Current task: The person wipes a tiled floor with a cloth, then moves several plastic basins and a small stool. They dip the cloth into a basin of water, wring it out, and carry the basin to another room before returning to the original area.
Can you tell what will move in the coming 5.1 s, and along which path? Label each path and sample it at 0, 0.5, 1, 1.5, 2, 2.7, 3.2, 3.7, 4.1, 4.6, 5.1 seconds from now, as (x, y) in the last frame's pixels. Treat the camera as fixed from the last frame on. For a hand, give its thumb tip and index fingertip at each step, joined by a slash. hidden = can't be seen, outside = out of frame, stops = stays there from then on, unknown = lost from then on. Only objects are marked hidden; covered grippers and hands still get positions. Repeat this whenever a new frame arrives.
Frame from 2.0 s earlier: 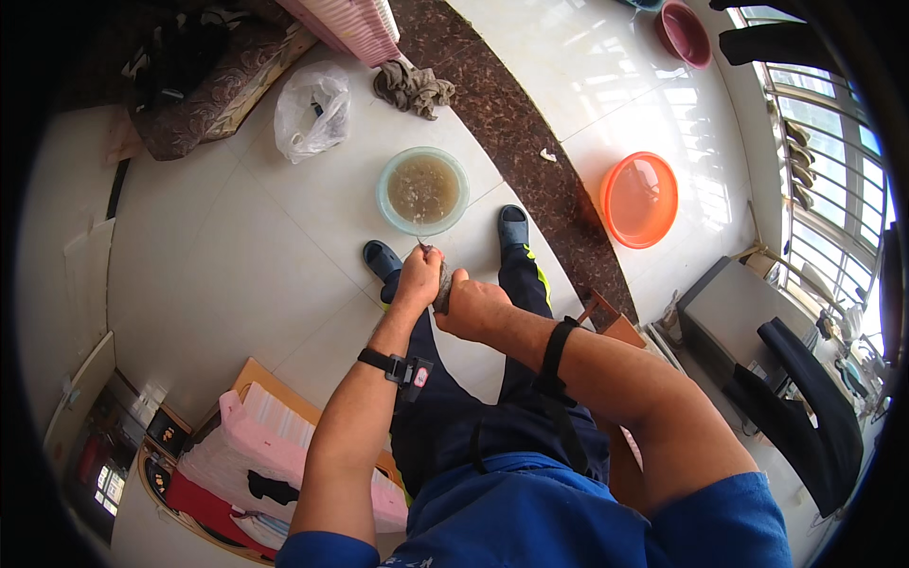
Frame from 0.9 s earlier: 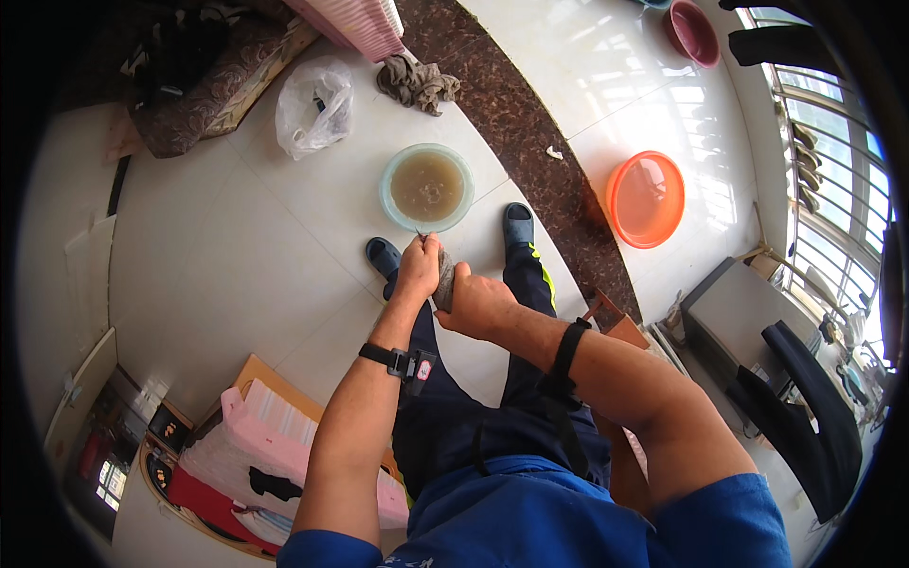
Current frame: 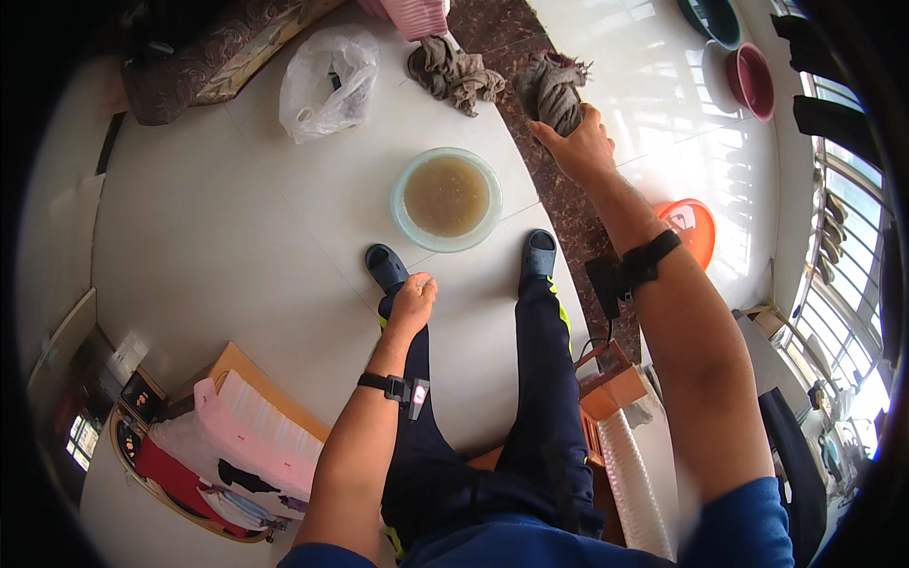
pale green translucent plastic basin: (446, 199) (446, 199) (448, 199) (434, 241) (391, 367) (233, 413) (147, 401) (112, 390) (95, 394) (84, 391) (81, 387)
grey-brown cleaning cloth: (552, 92) (517, 85) (517, 85) (517, 85) (517, 85) hidden hidden hidden hidden hidden hidden
left hand: (432, 280)/(427, 277) (397, 234)/(378, 229) (406, 225)/(395, 218) (388, 277)/(377, 269) (354, 397)/(342, 387) (232, 437)/(225, 423) (175, 434)/(178, 425) (139, 421)/(144, 416) (115, 420)/(120, 416) (104, 416)/(110, 414) (96, 409)/(100, 407)
right hand: (537, 130)/(586, 113) (506, 193)/(527, 186) (499, 187)/(508, 185) (503, 217)/(516, 208) (474, 316)/(496, 296) (277, 356)/(292, 338) (130, 345)/(135, 332) (88, 344)/(89, 332) (75, 356)/(76, 346) (67, 358)/(67, 349) (66, 357)/(67, 349)

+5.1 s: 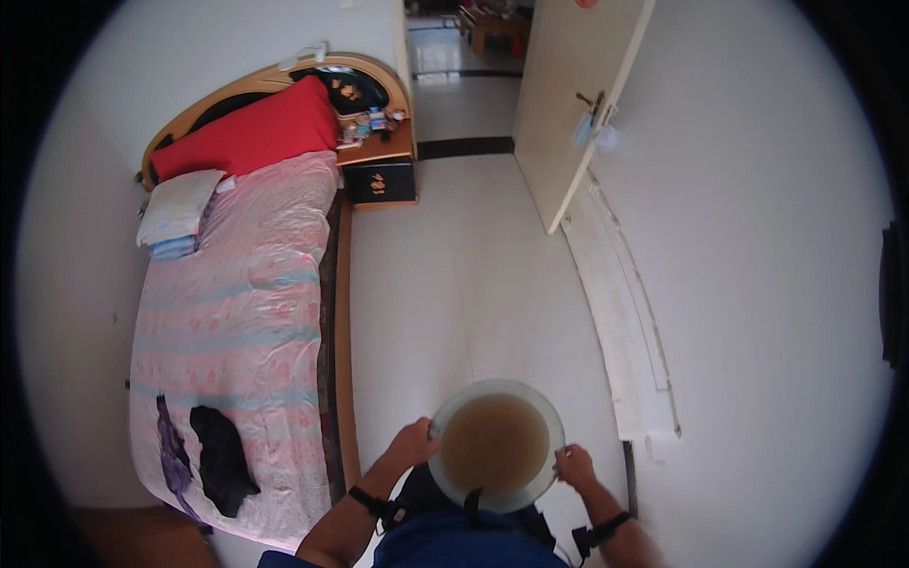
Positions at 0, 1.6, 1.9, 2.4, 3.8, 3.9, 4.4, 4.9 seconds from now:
pale green translucent plastic basin: (496, 444) (492, 119) (484, 89) (475, 61) (516, 33) (523, 33) (564, 37) (598, 44)
left hand: (437, 436)/(430, 423) (458, 115)/(452, 118) (453, 89)/(449, 92) (451, 55)/(446, 59) (498, 27)/(497, 28) (506, 27)/(504, 29) (551, 31)/(551, 32) (588, 36)/(587, 38)
right hand: (556, 452)/(560, 455) (529, 120)/(532, 127) (516, 87)/(519, 93) (503, 63)/(505, 68) (533, 37)/(534, 41) (541, 36)/(542, 40) (577, 42)/(578, 46) (609, 49)/(609, 53)

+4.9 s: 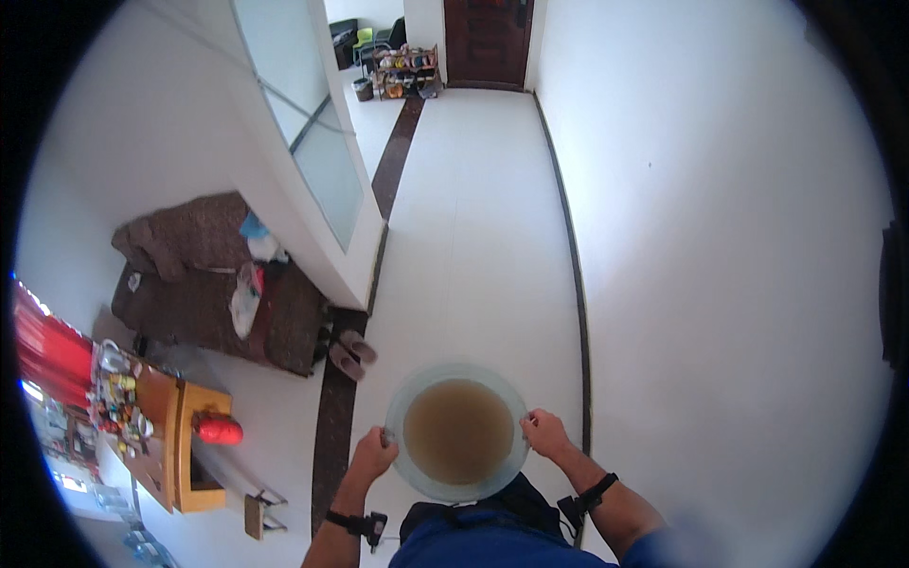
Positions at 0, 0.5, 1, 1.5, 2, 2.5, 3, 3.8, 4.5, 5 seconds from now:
pale green translucent plastic basin: (457, 432) (459, 282) (457, 183) (446, 130) (431, 97) (408, 82) (377, 76) (317, 78) (279, 106) (278, 149)
left hand: (394, 445)/(385, 434) (407, 295)/(398, 293) (415, 187)/(409, 189) (413, 138)/(408, 143) (404, 103)/(399, 106) (388, 89)/(383, 94) (361, 84)/(357, 89) (308, 86)/(304, 92) (273, 116)/(270, 121) (280, 158)/(278, 162)
right hand: (522, 421)/(527, 422) (516, 274)/(521, 281) (503, 186)/(507, 194) (481, 127)/(485, 132) (463, 96)/(465, 99) (430, 78)/(432, 81) (397, 71)/(400, 73) (328, 71)/(330, 73) (289, 98)/(291, 99) (282, 141)/(284, 142)

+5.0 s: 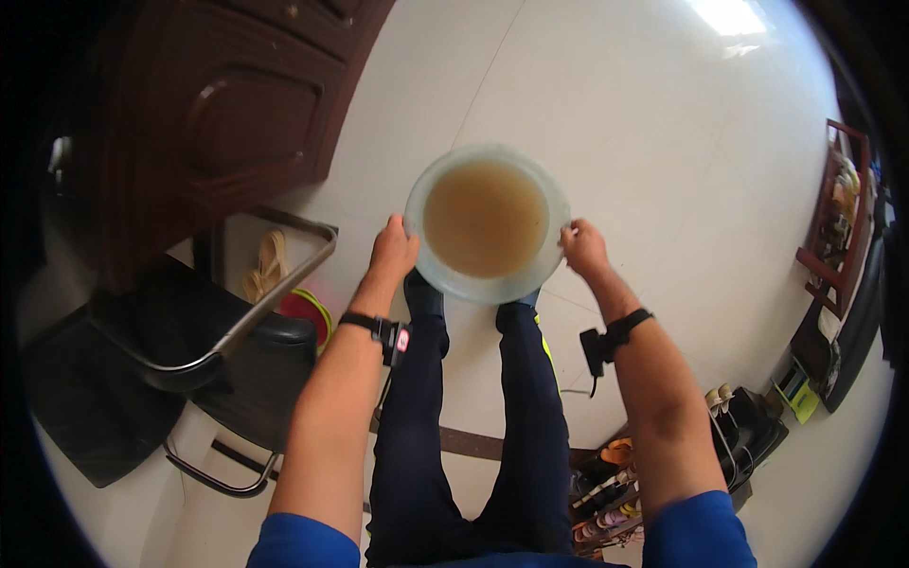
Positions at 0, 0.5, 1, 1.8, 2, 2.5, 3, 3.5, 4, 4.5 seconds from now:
pale green translucent plastic basin: (486, 223) (476, 202) (476, 203) (476, 203) hidden hidden hidden hidden hidden hidden
left hand: (414, 235)/(403, 223) (422, 219)/(409, 209) (432, 415)/(427, 405) (347, 547)/(347, 538) (303, 557)/(299, 552) (298, 567)/(299, 563) (201, 536)/(198, 532) (185, 489)/(188, 490) (115, 441)/(114, 436) (107, 412)/(109, 410)
right hand: (563, 228)/(568, 228) (533, 207)/(543, 205) (574, 353)/(582, 326) (407, 458)/(406, 447) (276, 508)/(276, 495) (223, 539)/(224, 535) (170, 471)/(172, 470) (111, 423)/(113, 420) (98, 388)/(97, 386) (59, 336)/(60, 335)

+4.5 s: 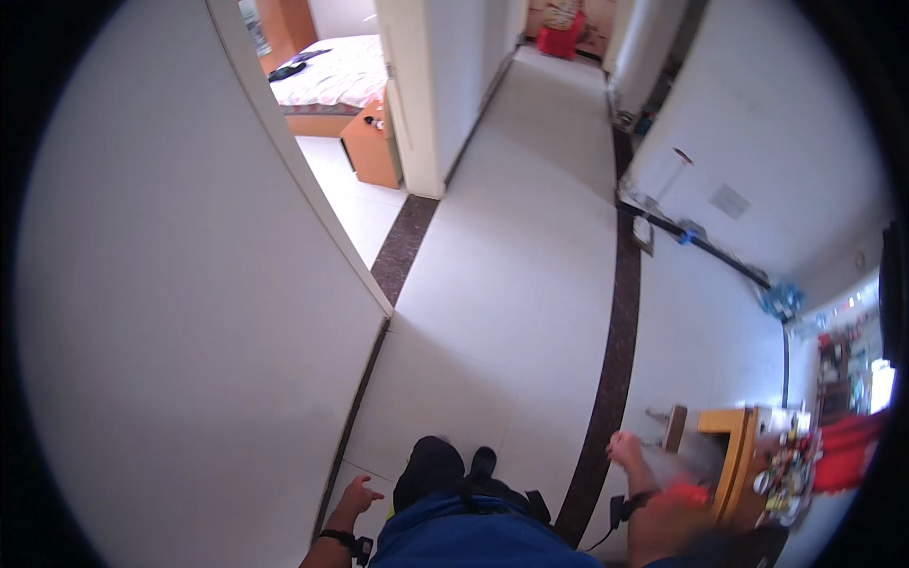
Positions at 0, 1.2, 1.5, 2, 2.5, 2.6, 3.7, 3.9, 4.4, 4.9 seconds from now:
left hand: (376, 489)/(370, 476) (365, 204)/(357, 210) (316, 179)/(310, 187) (285, 192)/(282, 203) (246, 188)/(246, 196) (223, 179)/(222, 187) (188, 157)/(189, 162) (180, 148)/(180, 152) (188, 142)/(189, 147) (179, 132)/(179, 136)
right hand: (611, 440)/(610, 445) (458, 130)/(458, 133) (413, 134)/(415, 138) (362, 129)/(366, 131) (297, 109)/(299, 112) (298, 110)/(299, 113) (248, 103)/(249, 104) (246, 103)/(247, 104) (236, 90)/(237, 91) (227, 94)/(228, 95)

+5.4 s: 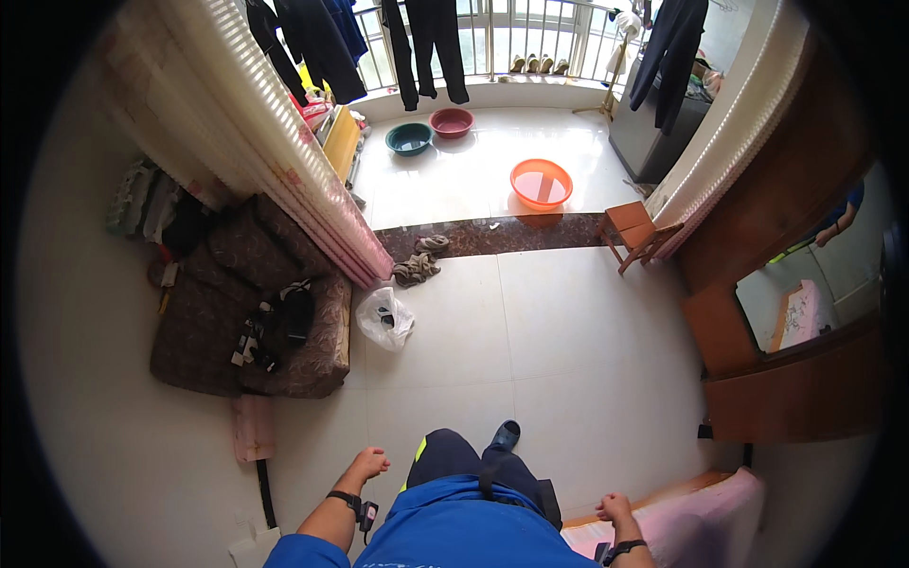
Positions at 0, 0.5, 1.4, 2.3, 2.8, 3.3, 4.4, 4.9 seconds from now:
left hand: (382, 457)/(382, 451) (417, 384)/(415, 381) (512, 330)/(505, 332) (499, 255)/(494, 260) (500, 252)/(494, 258) (521, 156)/(518, 160) unknown
right hand: (604, 498)/(600, 500) (636, 398)/(633, 399) (696, 287)/(694, 291) (665, 232)/(663, 237) (649, 215)/(648, 220) (648, 180)/(648, 185) (638, 184)/(638, 190) (653, 200)/(653, 206)

